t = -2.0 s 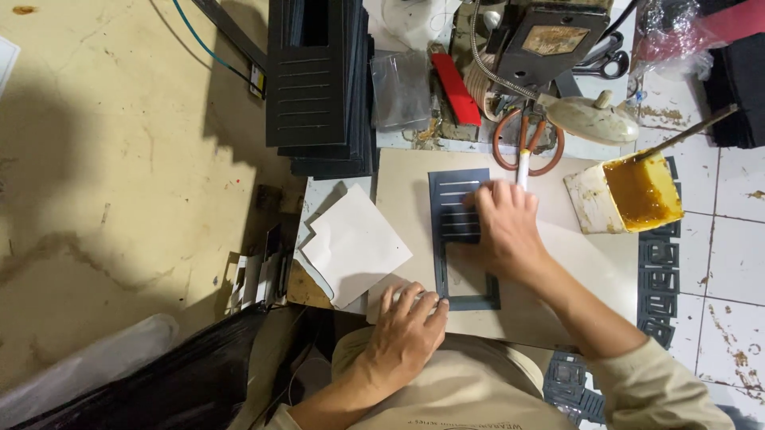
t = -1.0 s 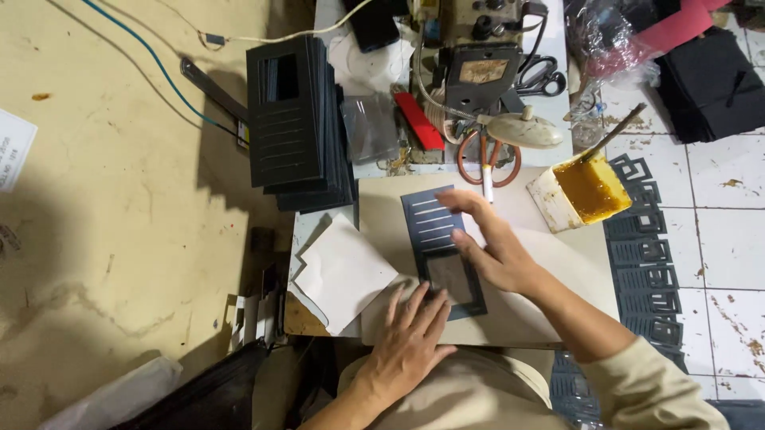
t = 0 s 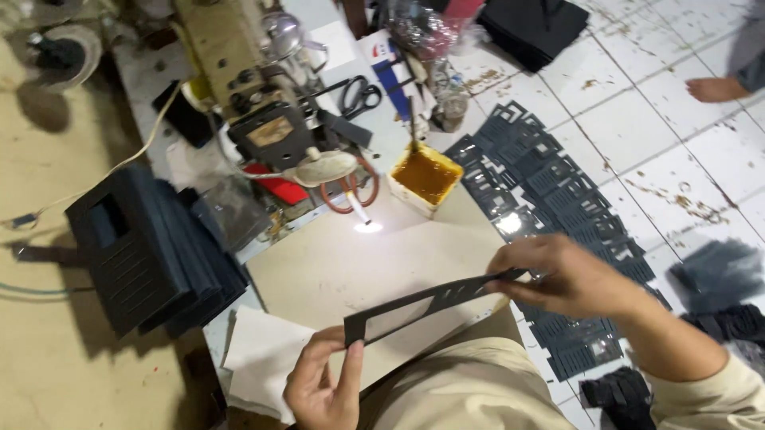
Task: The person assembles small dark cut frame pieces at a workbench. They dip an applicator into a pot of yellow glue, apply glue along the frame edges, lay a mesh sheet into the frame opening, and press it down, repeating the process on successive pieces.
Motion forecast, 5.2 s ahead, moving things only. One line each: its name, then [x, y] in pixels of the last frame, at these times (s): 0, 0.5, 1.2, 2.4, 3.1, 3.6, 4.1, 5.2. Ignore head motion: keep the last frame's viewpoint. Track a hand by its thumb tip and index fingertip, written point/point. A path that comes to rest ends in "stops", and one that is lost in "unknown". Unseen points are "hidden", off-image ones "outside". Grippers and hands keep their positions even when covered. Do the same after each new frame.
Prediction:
dark slotted frame piece: [430, 302] [620, 263] [545, 262] [588, 335] hidden hidden hidden hidden
dark slotted frame piece: [127, 250] [127, 250] [127, 250] [127, 250] [127, 250] [127, 250] [160, 223] [282, 294]
white glue applicator stick: [357, 208] [357, 208] [357, 208] [357, 208] [357, 208] [357, 208] [394, 183] [440, 144]
left hand: [360, 347]/[352, 340] [448, 297]/[448, 288] [460, 288]/[455, 262] [442, 268]/[437, 242] [429, 264]/[427, 244] [249, 277]/[226, 277] [215, 262]/[184, 254] [240, 327]/[234, 321]
right hand: [495, 289]/[492, 281] [669, 276]/[661, 252] [545, 264]/[544, 256] [567, 339]/[566, 333] [534, 252]/[531, 250] [378, 225]/[385, 205] [404, 201]/[399, 186] [442, 143]/[430, 122]

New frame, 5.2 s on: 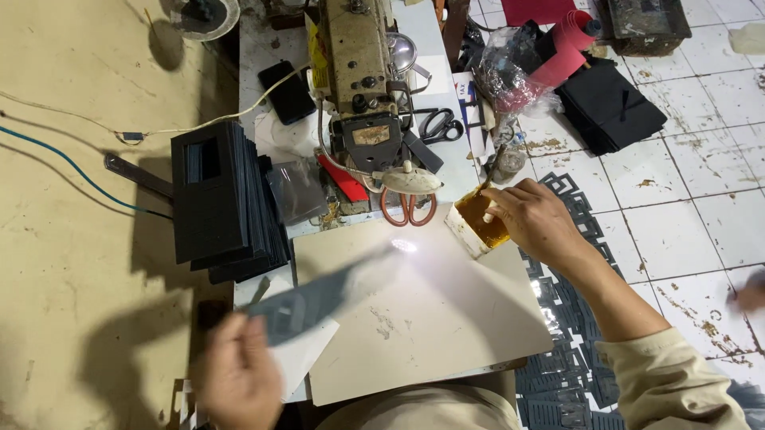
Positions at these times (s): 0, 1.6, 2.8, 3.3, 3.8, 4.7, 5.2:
dark slotted frame piece: [305, 305] [397, 300] stops
white glue applicator stick: [493, 211] hidden [412, 273] [405, 272] [400, 273] [404, 308] [393, 279]
white paper sheet: [301, 350] [301, 350] [277, 314] stops
left hand: [256, 323]/[251, 315] [377, 323]/[349, 294] [321, 325]/[251, 311] [376, 321]/[347, 289] [378, 317]/[341, 289] [378, 317]/[332, 284] [378, 318]/[334, 284]

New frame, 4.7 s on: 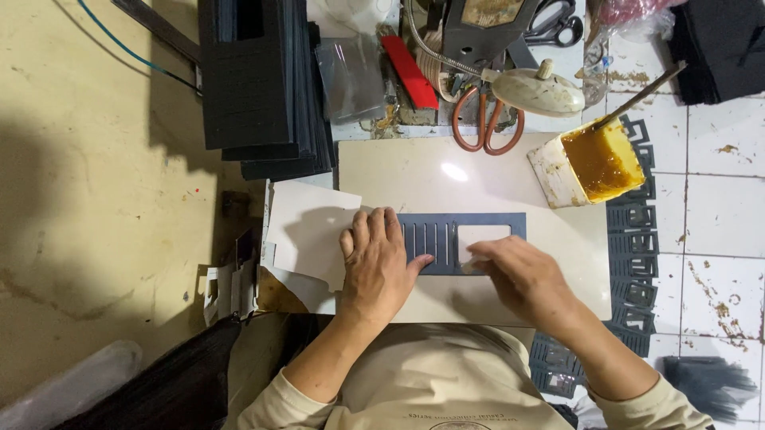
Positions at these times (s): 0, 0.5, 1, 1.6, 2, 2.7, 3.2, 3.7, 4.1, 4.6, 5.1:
dark slotted frame piece: [454, 244] [451, 244] [453, 245] [452, 242] [462, 265] [447, 232] [457, 228] [457, 227] [456, 222] [456, 225] [462, 223]
white glue applicator stick: [476, 259] [463, 222] [471, 267] [498, 258] [629, 172] [636, 176] [627, 289] [444, 224] [443, 239] [447, 287] [628, 182]
left hand: [431, 259]/[386, 210] [430, 260]/[387, 211] [432, 259]/[388, 221] [431, 260]/[394, 214] [430, 234]/[437, 193] [425, 199]/[415, 154] [425, 204]/[428, 162] [426, 206]/[426, 160] [426, 205]/[426, 159] [425, 206]/[426, 160] [439, 192]/[437, 157]
right hand: [484, 264]/[473, 245] [477, 224]/[465, 205] [477, 269]/[464, 253] [513, 262]/[498, 240] [641, 172]/[636, 155] [645, 167]/[636, 149] [620, 290]/[600, 270] [452, 226]/[445, 210] [450, 240]/[441, 227] [452, 292]/[439, 278] [641, 187]/[638, 174]

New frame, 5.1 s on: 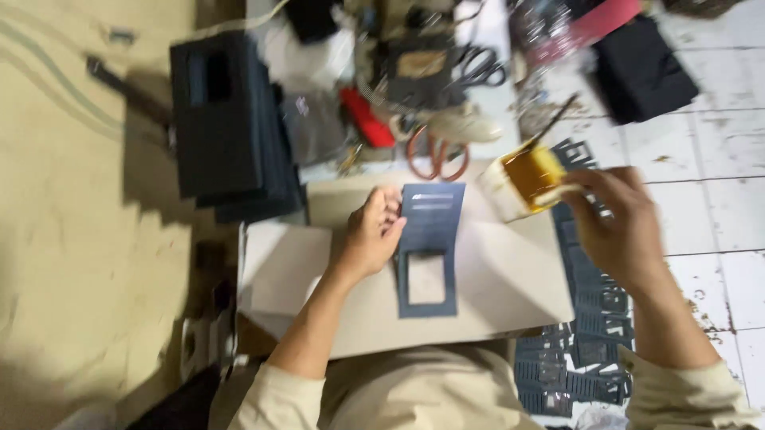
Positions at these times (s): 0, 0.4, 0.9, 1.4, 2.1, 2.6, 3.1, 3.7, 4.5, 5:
dark slotted frame piece: [429, 248] [441, 277] [452, 275] [454, 274] [465, 269] [459, 268] [456, 271] [438, 287] stops
white glue applicator stick: [555, 195] [549, 180] [565, 185] [432, 265] [401, 263] [408, 296] [551, 178] [565, 187] [417, 222] [407, 219]
left hand: [403, 223]/[397, 191] [459, 234]/[474, 229] [392, 272]/[388, 240] [391, 292]/[382, 252] [392, 292]/[384, 251] [391, 290]/[382, 254] [396, 267]/[404, 242] [414, 224]/[454, 211] [431, 331]/[400, 300] [428, 326]/[401, 295]
right hand: [566, 198]/[561, 187] [545, 179]/[543, 166] [565, 178]/[558, 165] [454, 261]/[445, 248] [415, 264]/[407, 251] [429, 302]/[410, 291] [555, 177]/[552, 168] [569, 175]/[558, 167] [431, 220]/[425, 208] [418, 219]/[413, 207]

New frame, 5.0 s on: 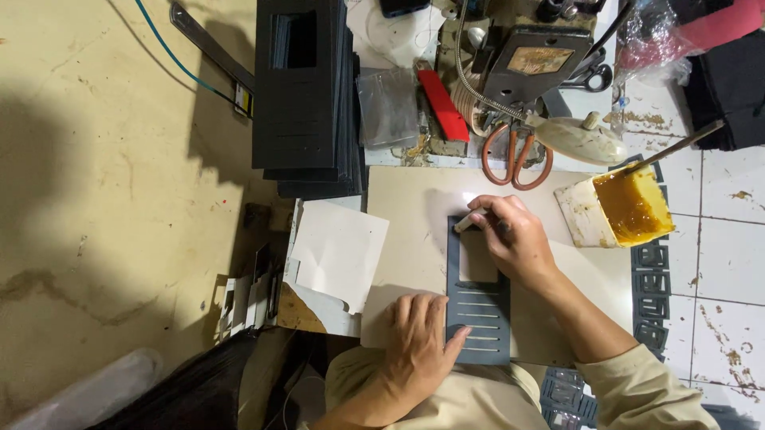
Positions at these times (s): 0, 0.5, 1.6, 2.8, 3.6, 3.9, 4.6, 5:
dark slotted frame piece: [478, 290] [478, 293] [467, 303] [462, 266] stops
white glue applicator stick: [469, 220] [462, 264] [557, 199] [525, 193] stops
small transparent sheet: hidden hidden hidden hidden hidden [400, 108] [398, 103] [427, 120]
left hand: [468, 335]/[445, 298] [467, 334]/[444, 301] [473, 272]/[469, 250] [402, 94]/[405, 76] [394, 112]/[393, 69] [394, 117]/[396, 69] [390, 90]/[393, 67] [429, 98]/[423, 110]
right hand: [477, 220]/[473, 206] [471, 268]/[463, 254] [559, 245]/[554, 206] [506, 259]/[508, 232] [498, 268]/[500, 245] [499, 269]/[502, 246] [501, 268]/[503, 244] [515, 268]/[518, 248]

